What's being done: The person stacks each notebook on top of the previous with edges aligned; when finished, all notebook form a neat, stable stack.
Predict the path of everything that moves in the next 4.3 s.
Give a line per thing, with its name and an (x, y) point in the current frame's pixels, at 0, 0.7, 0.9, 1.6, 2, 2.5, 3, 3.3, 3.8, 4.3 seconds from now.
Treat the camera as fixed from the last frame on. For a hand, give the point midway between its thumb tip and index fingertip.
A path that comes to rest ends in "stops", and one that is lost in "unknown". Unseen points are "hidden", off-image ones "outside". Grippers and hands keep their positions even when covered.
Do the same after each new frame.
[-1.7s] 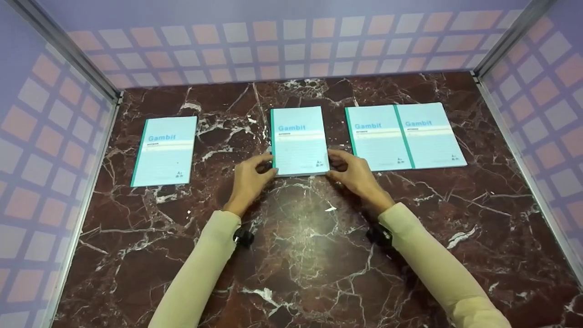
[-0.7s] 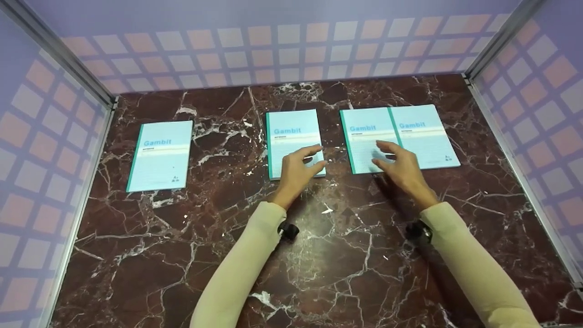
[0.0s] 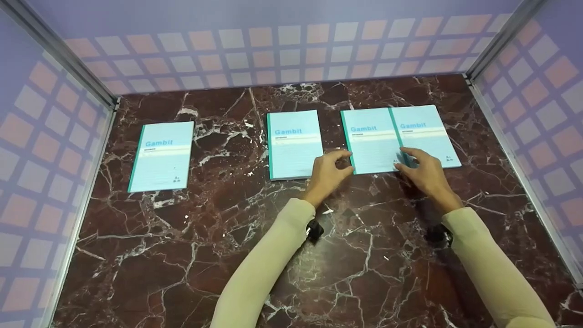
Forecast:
light blue Gambit notebook: (373, 140) (373, 140) (372, 140) (371, 141) (369, 144) (370, 142) (371, 140) (365, 136) (348, 133) (326, 134)
left hand: (349, 157) (354, 161) (355, 162) (353, 160) (354, 163) (352, 154) (350, 154) (344, 153) (326, 153) (303, 156)
right hand: (395, 153) (393, 159) (393, 160) (391, 163) (392, 161) (397, 156) (397, 153) (393, 150) (376, 147) (352, 147)

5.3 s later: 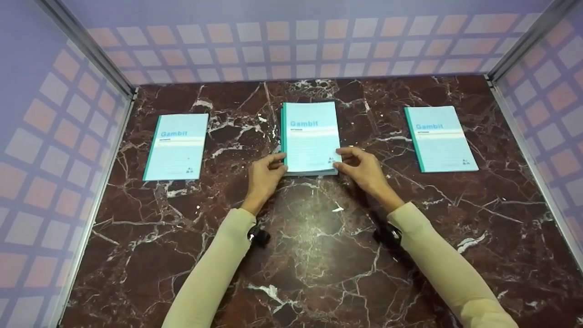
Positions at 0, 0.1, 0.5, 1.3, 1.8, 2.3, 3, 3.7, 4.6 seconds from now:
left hand: (283, 156) (282, 156) (281, 157) (282, 162) (282, 163) (283, 164) (281, 163) (248, 154) (183, 154)
right hand: (332, 155) (332, 155) (331, 160) (332, 161) (331, 162) (331, 162) (331, 158) (301, 150) (246, 158)

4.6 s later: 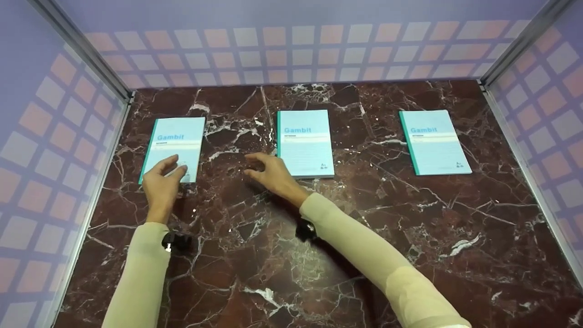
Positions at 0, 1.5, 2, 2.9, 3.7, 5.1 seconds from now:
light blue Gambit notebook: (174, 149) (174, 149) (173, 149) (176, 151) (181, 149) (245, 131)
left hand: (179, 158) (144, 169) (144, 174) (152, 172) (158, 171) (217, 158)
right hand: (242, 161) (199, 169) (192, 173) (207, 166) (212, 152) (274, 149)

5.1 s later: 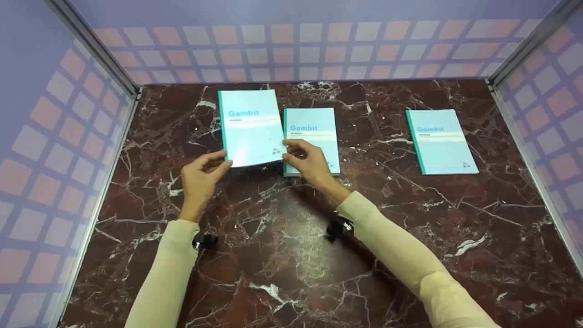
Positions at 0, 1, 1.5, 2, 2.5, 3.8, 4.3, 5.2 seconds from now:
light blue Gambit notebook: (252, 128) (297, 132) (307, 133) (309, 135) (311, 139) stops
left hand: (224, 154) (270, 156) (280, 155) (283, 156) (285, 158) (283, 163) stops
right hand: (280, 146) (321, 153) (330, 154) (334, 157) (333, 159) stops

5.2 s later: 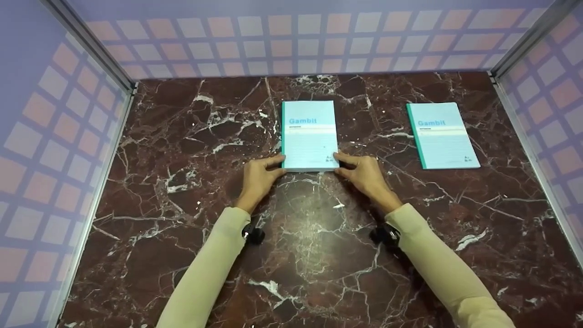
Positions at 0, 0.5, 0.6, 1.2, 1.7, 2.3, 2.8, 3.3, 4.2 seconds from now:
left hand: (283, 159) (284, 149) (286, 146) (321, 139) (352, 140) (386, 147) (409, 153) (416, 161) (423, 163)
right hand: (332, 158) (343, 154) (349, 152) (389, 142) (414, 139) (445, 141) (460, 145) (465, 150) (464, 155)

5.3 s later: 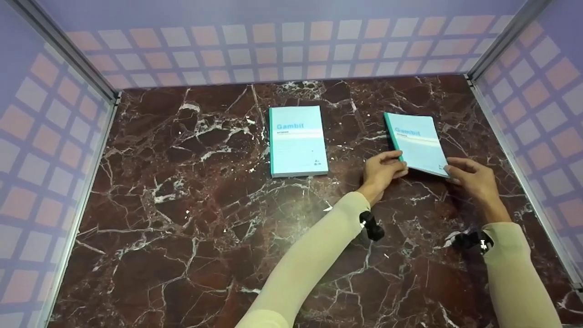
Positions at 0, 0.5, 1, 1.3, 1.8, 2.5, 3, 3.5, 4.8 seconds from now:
light blue Gambit notebook: (416, 143) (413, 141) (397, 129) (377, 126) (343, 124) (308, 127) (298, 132) (297, 136) (298, 138)
left hand: (401, 155) (392, 153) (368, 147) (349, 149) (316, 151) (280, 155) (271, 158) stops
right hand: (441, 160) (442, 156) (422, 147) (404, 145) (368, 143) (333, 146) (321, 149) (320, 153) (321, 159)

